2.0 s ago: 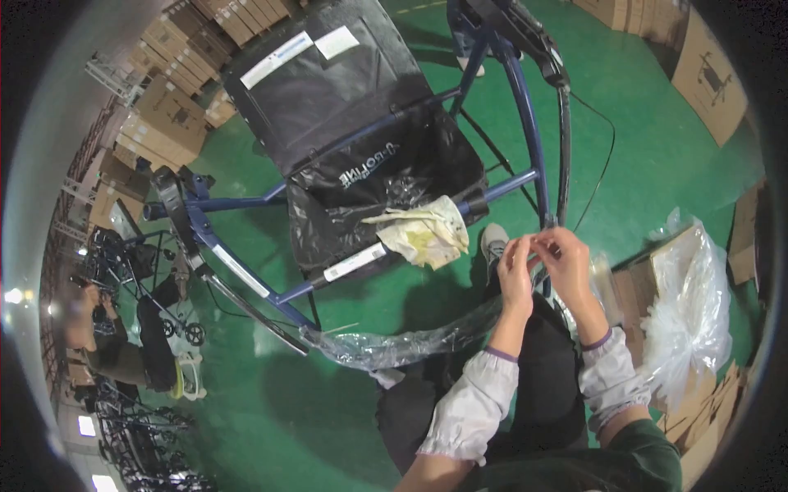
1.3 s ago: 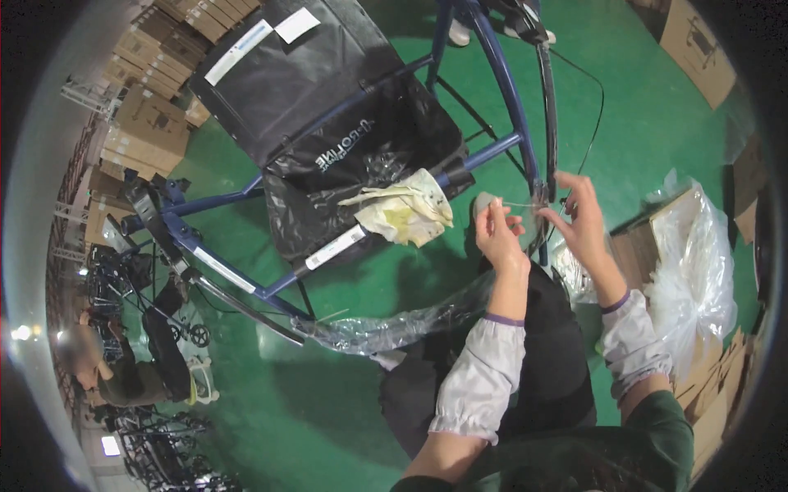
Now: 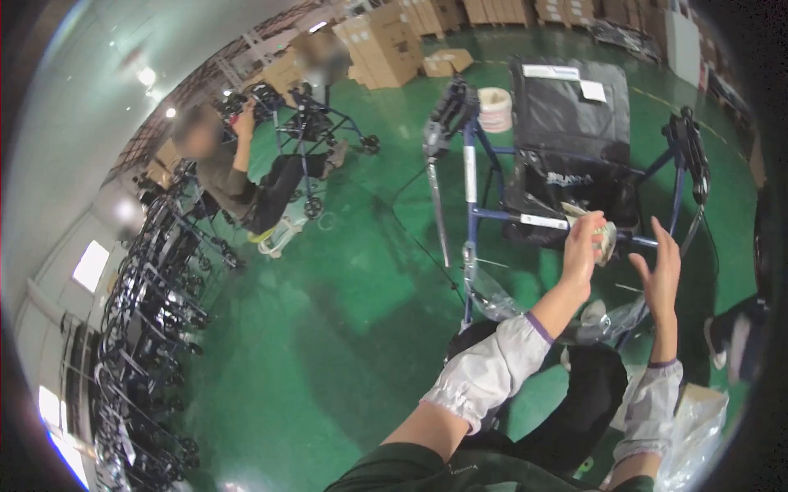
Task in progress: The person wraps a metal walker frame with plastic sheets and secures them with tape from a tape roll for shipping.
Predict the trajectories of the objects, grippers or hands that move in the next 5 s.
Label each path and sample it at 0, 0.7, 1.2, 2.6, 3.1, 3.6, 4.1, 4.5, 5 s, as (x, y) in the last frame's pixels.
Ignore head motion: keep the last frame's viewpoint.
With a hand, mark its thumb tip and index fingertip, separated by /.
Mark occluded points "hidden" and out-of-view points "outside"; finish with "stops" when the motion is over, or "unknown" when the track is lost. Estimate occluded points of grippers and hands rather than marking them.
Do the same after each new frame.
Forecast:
blue walker with black seat: (573, 197) (573, 197) (573, 197) (559, 180) (562, 175) (565, 173) (568, 169) stops
yellow-white cloth: (601, 236) (576, 220) (530, 152) (516, 118) (576, 111) (543, 112) (606, 51) (624, 59) (632, 59)
left hand: (598, 219)/(603, 224) (493, 162)/(523, 158) (510, 154)/(537, 146) (582, 212)/(573, 208) (582, 210)/(573, 202) (584, 209)/(574, 203) (584, 213)/(577, 201) stops
right hand: (646, 254)/(659, 225) (579, 206)/(586, 220) (525, 163)/(515, 145) (519, 138)/(508, 126) (567, 130)/(570, 131) (549, 120)/(543, 113) (599, 66)/(605, 70) (608, 67)/(603, 54) (622, 58)/(621, 50)

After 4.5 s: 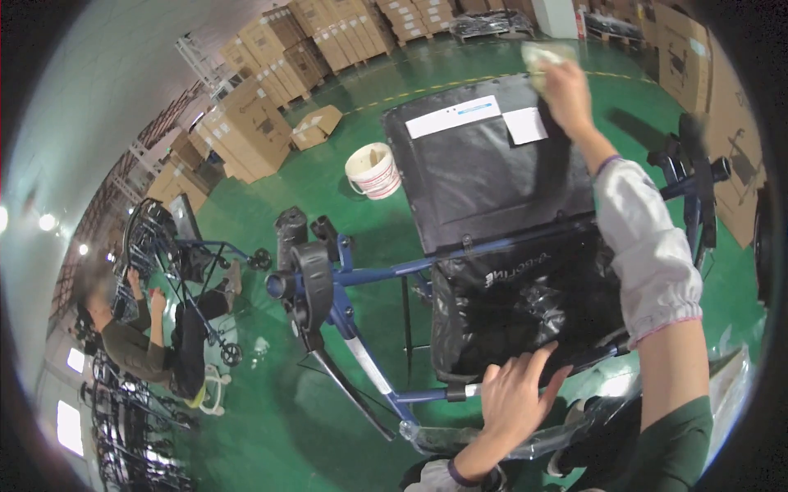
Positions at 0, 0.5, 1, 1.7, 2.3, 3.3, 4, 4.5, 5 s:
blue walker with black seat: (520, 289) (521, 284) (522, 288) (528, 285) (529, 283) (528, 270) (542, 291) stops
yellow-white cloth: (545, 61) (556, 58) (502, 68) (555, 65) (513, 139) (552, 63) (503, 381) (657, 284) (619, 254)
left hand: (566, 364)/(551, 346) (564, 366)/(550, 343) (564, 370)/(551, 344) (566, 371)/(552, 348) (565, 373)/(551, 350) (485, 383)/(490, 362) (278, 483)/(305, 460) (275, 466)/(301, 446) (288, 444)/(314, 423)
right hand: (529, 84)/(519, 66) (546, 63)/(540, 50) (502, 68)/(512, 75) (542, 33)/(539, 42) (484, 95)/(479, 103) (542, 70)/(542, 59) (501, 427)/(499, 389) (630, 329)/(636, 291) (596, 298)/(585, 257)

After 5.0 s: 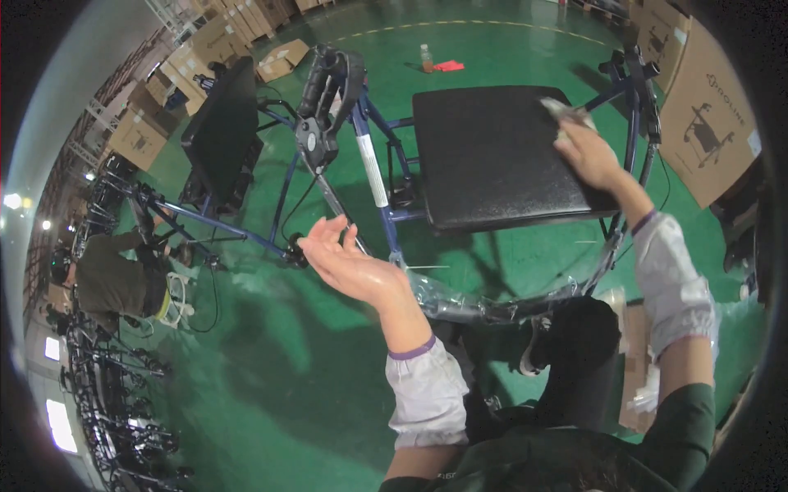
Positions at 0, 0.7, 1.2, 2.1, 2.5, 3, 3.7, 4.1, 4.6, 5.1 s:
blue walker with black seat: (507, 170) (507, 170) (507, 170) (507, 170) (507, 170) (532, 116) (576, 134) stops
blue walker with black seat: (222, 172) (222, 172) (222, 172) (222, 172) (222, 172) (222, 172) (222, 172) (222, 172) (218, 180) (224, 196)
yellow-white cloth: (569, 116) (540, 142) (438, 120) (382, 141) (565, 86) (589, 119) hidden hidden (539, 223) (553, 284)
left hand: (302, 242)/(327, 222) (319, 201)/(347, 191) (329, 194)/(355, 185) (360, 169)/(379, 166) (415, 148)/(415, 144) (455, 108)/(445, 110) (259, 238)/(245, 237) (200, 205)/(171, 210) (201, 195)/(192, 203) (244, 200)/(223, 212)
right hand: (554, 146)/(542, 118) (545, 183)/(547, 145) (453, 149)/(447, 109) (398, 157)/(384, 146) (553, 99)/(555, 88) (600, 171)/(591, 135) (648, 123)/(644, 104) (623, 132)/(629, 125) (534, 174)/(543, 155) (562, 278)/(554, 258)

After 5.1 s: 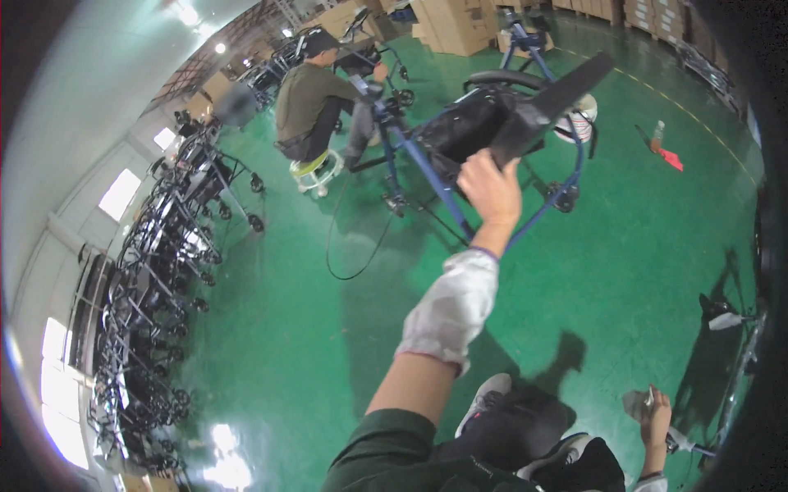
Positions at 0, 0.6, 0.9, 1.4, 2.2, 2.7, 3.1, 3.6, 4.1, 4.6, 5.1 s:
blue walker with black seat: (480, 135) (635, 251) (678, 282) (698, 271) (706, 247) (676, 217) (674, 209) (685, 216) (705, 243) (696, 233) (697, 235)
yellow-white cloth: (639, 403) (567, 432) (509, 445) outside (694, 244) (682, 254) (696, 275) (715, 310) (708, 307) stops
left hand: (505, 155)/(479, 149) (577, 442)/(600, 415) (492, 409)/(497, 398) (496, 356)/(499, 355) (454, 306)/(456, 307) (561, 277)/(564, 276) (668, 251)/(668, 222) (678, 260)/(675, 245) (705, 295)/(711, 276) (690, 285)/(695, 277) (695, 277)/(697, 266)
right hand: (647, 403)/(654, 385) (576, 380)/(574, 372) (533, 436)/(527, 452) outside (690, 249)/(693, 272) (685, 259)/(687, 273) (694, 260)/(687, 264) (697, 263)/(692, 275) unknown

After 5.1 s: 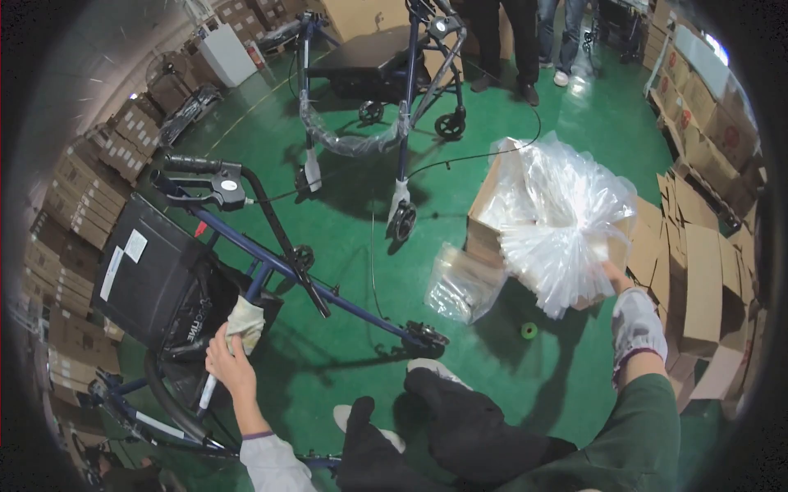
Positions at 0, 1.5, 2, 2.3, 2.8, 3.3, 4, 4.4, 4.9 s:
blue walker with black seat: (203, 320) (206, 342) stops
white foam sheet: hidden hidden hidden hidden (636, 239) (375, 438) (334, 464) (337, 462) (360, 456)
white foam sheet: hidden hidden hidden hidden (626, 234) (375, 405) (346, 449) (413, 350) (385, 390)
left hand: (233, 341)/(227, 328) outside outside outside outside (325, 490)/(325, 464) (323, 476)/(310, 455) (326, 474)/(327, 471) (349, 467)/(350, 462)
right hand: (585, 276)/(584, 272) (598, 260)/(599, 263) (586, 277)/(588, 280) (589, 278)/(592, 280) (636, 239)/(635, 238) (482, 399)/(467, 406) (356, 438)/(342, 431) (416, 354)/(416, 345) (398, 407)/(381, 392)

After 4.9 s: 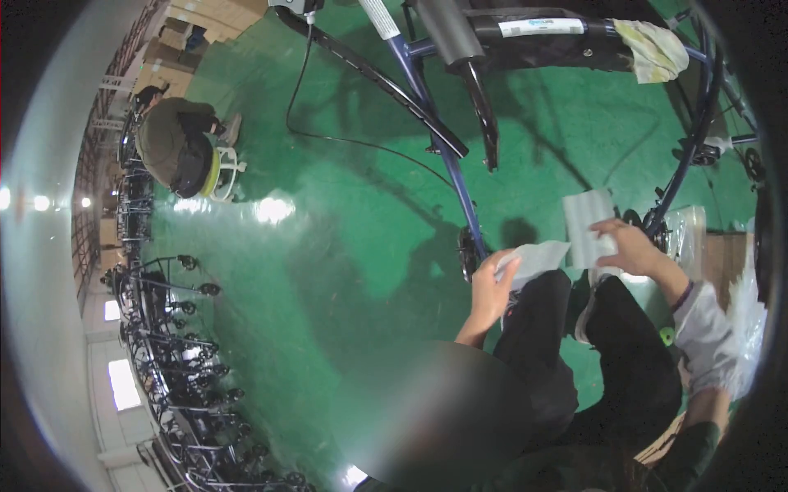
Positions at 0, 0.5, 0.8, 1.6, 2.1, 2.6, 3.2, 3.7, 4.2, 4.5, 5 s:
white foam sheet: (537, 260) (514, 193) (493, 201) (474, 210) (484, 210) (473, 229) (478, 243) (484, 241) (482, 235) (487, 239) (492, 235)
white foam sheet: (590, 226) (571, 210) stops
left hand: (514, 258)/(513, 252) (455, 217)/(455, 218) (459, 200)/(463, 205) (455, 225)/(455, 229) (472, 226)/(455, 222) (468, 230)/(464, 228) (462, 238)/(464, 236) (456, 228)/(451, 229) (470, 230)/(463, 225) (478, 218)/(461, 231) (478, 221)/(466, 226)
right hand: (607, 260)/(609, 229) (530, 184)/(535, 179) (513, 185)/(514, 186) (481, 197)/(483, 194) (495, 208)/(502, 203) (479, 243)/(482, 247) (468, 224)/(470, 194) (458, 230)/(453, 208) (589, 242)/(580, 226) (686, 309)/(685, 309) (667, 328)/(670, 333)

